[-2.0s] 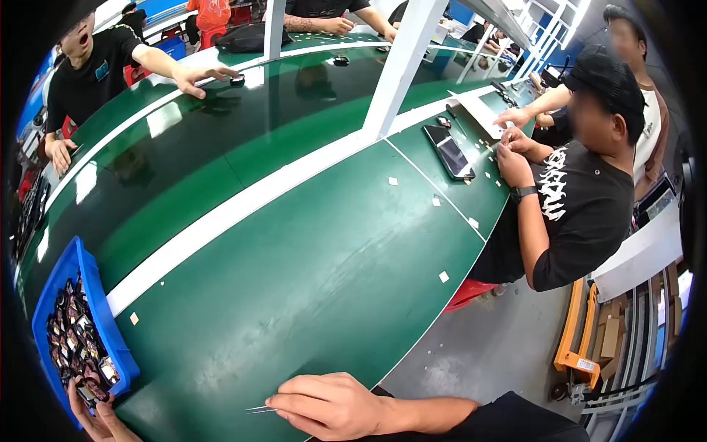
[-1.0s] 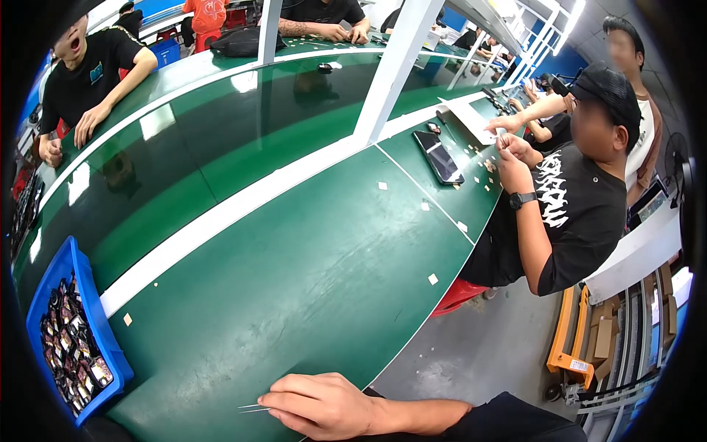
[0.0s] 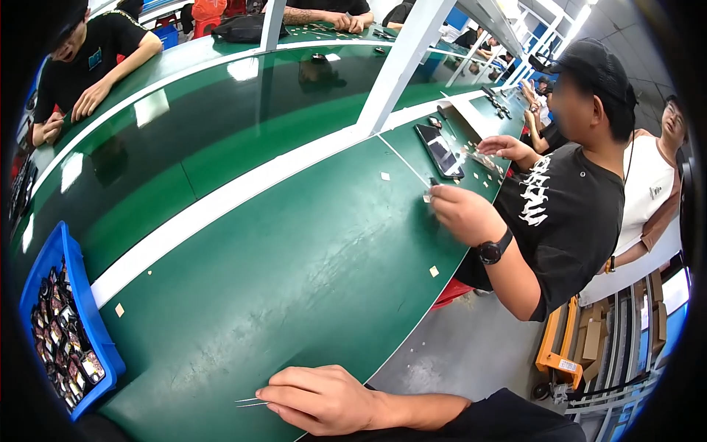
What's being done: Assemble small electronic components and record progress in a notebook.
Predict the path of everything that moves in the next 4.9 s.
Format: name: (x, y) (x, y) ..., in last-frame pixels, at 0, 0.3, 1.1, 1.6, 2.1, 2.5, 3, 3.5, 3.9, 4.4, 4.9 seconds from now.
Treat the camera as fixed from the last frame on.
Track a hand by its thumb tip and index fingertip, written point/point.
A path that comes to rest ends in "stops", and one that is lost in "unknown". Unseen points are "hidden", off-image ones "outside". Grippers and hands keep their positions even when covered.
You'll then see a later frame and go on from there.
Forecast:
metal tweezers: (257, 401) (273, 395) hidden hidden (285, 405) (263, 399) (250, 402) (254, 404) (264, 399) stops
black smartwatch case with exposed circuit board: hidden (413, 211) (344, 282) (260, 421) (223, 409) (223, 407) (235, 413) (231, 411) (227, 412) stops
right hand: (272, 401)/(260, 389) (283, 396)/(274, 384) (340, 296)/(355, 278) outside/(293, 413) outside/(272, 396) (277, 404)/(260, 388) (267, 412)/(248, 391) (279, 404)/(257, 391) (283, 398)/(261, 389) stops

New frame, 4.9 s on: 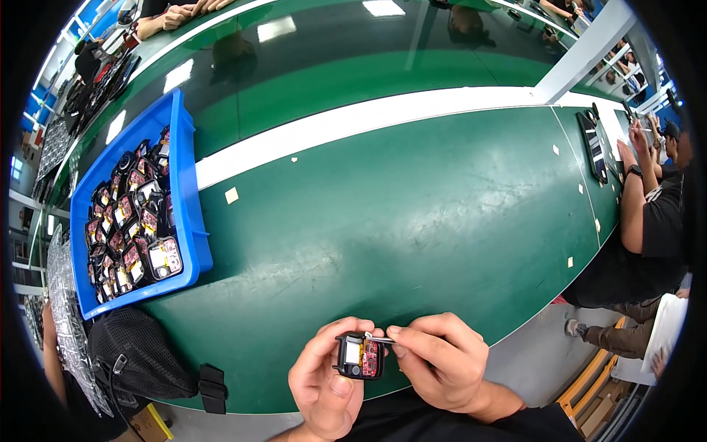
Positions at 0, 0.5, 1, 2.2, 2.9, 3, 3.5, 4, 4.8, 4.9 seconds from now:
metal tweezers: (387, 340) (385, 342) (383, 342) (386, 343) (412, 344) (409, 345) (408, 343) (404, 346) (396, 347) (396, 346)
black smartwatch case with exposed circuit board: (360, 356) (359, 357) (360, 357) (362, 358) (288, 366) (232, 357) (138, 286) hidden hidden hidden
left hand: (341, 378)/(343, 314) (338, 378)/(349, 320) (344, 378)/(348, 319) (346, 381)/(350, 321) (276, 403)/(268, 323) (224, 396)/(201, 312) (136, 307)/(105, 277) (176, 277)/(162, 275) (158, 226)/(153, 239) (162, 232)/(156, 241)
right hand: (399, 345)/(392, 331) (399, 345)/(392, 330) (398, 345)/(392, 331) (403, 346)/(391, 332) (412, 347)/(413, 334) (411, 347)/(411, 336) (414, 344)/(410, 334) (411, 347)/(408, 335) (407, 346)/(402, 337) (406, 348)/(400, 338)

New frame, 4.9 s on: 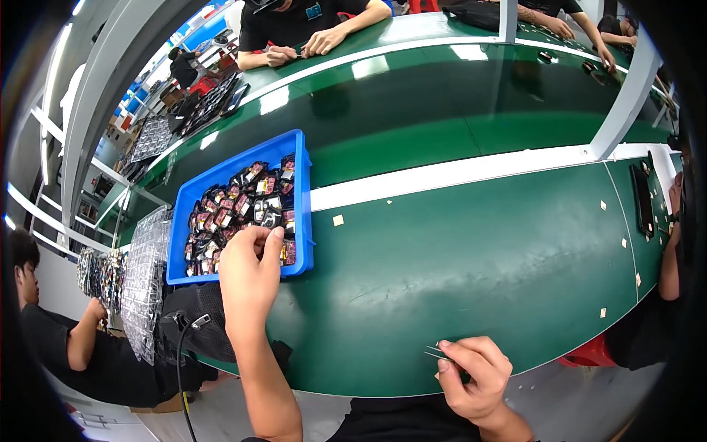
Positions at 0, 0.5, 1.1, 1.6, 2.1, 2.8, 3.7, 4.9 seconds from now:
metal tweezers: (439, 352) (444, 347) (402, 357) (403, 356) (405, 356) (402, 358) (403, 354) (409, 353)
left hand: (279, 232)/(269, 238) (309, 291)/(295, 255) (405, 361)/(399, 349) (399, 359)/(395, 351) (395, 359)/(393, 350) (389, 354)/(389, 350) (372, 340)/(380, 338) (379, 340)/(387, 338)
right hand: (446, 357)/(444, 345) (444, 355)/(445, 338) (418, 366)/(423, 350) (416, 369)/(417, 351) (415, 369)/(418, 350) (409, 372)/(412, 350) (416, 367)/(424, 347) (413, 369)/(418, 347)

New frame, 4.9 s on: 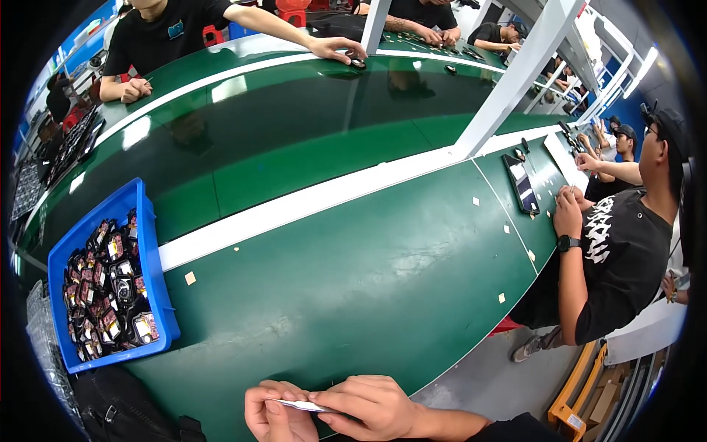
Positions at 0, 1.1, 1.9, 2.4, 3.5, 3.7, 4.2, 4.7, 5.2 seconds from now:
metal tweezers: (304, 406) (301, 408) (219, 400) stops
open lined notebook: (564, 160) (564, 160) (564, 160) (564, 160) (384, 301) (370, 305) (347, 303) stops
clear pen with black grip: hidden hidden (468, 213) (468, 213) (446, 353) (471, 364) (443, 312) (445, 313) (435, 319)
left hand: (269, 401)/(276, 395) (266, 404)/(274, 398) (211, 375)/(201, 361) (309, 410)/(303, 394) (374, 393)/(368, 355) (386, 401)/(370, 359) (411, 386)/(387, 348) (410, 388)/(392, 348) (413, 386)/(381, 349)
right hand: (318, 416)/(310, 397) (318, 415)/(308, 399) (320, 435)/(316, 421) (413, 375)/(411, 364) (420, 388)/(422, 383) (447, 406)/(464, 379) (429, 312)/(412, 300) (399, 318)/(401, 311) (393, 320)/(397, 317)

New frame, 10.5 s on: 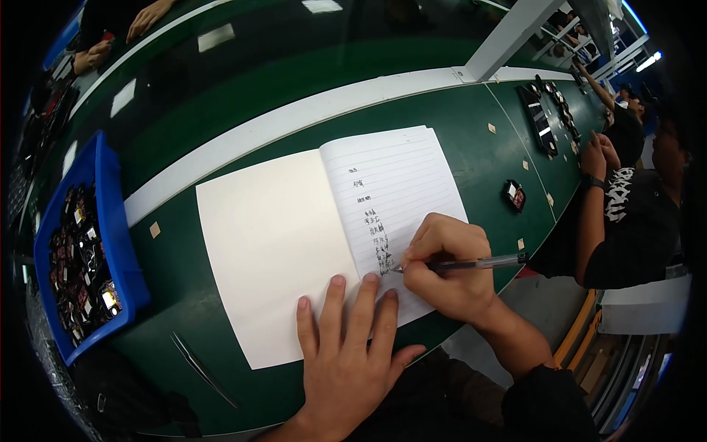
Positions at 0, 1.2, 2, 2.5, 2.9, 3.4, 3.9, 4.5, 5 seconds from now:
open lined notebook: hidden (339, 243) (346, 251) (358, 278) (375, 286) stops
clear pen with black grip: (461, 264) (462, 263) (450, 214) (419, 238) (437, 238) stops
right hand: (408, 261)/(417, 259) (411, 261)/(420, 261) (425, 244)/(442, 223) (421, 263)/(444, 234) (444, 309)/(460, 292) (459, 334)/(465, 333) (467, 315)/(469, 317) (519, 249)/(528, 231) (494, 249)/(503, 227)

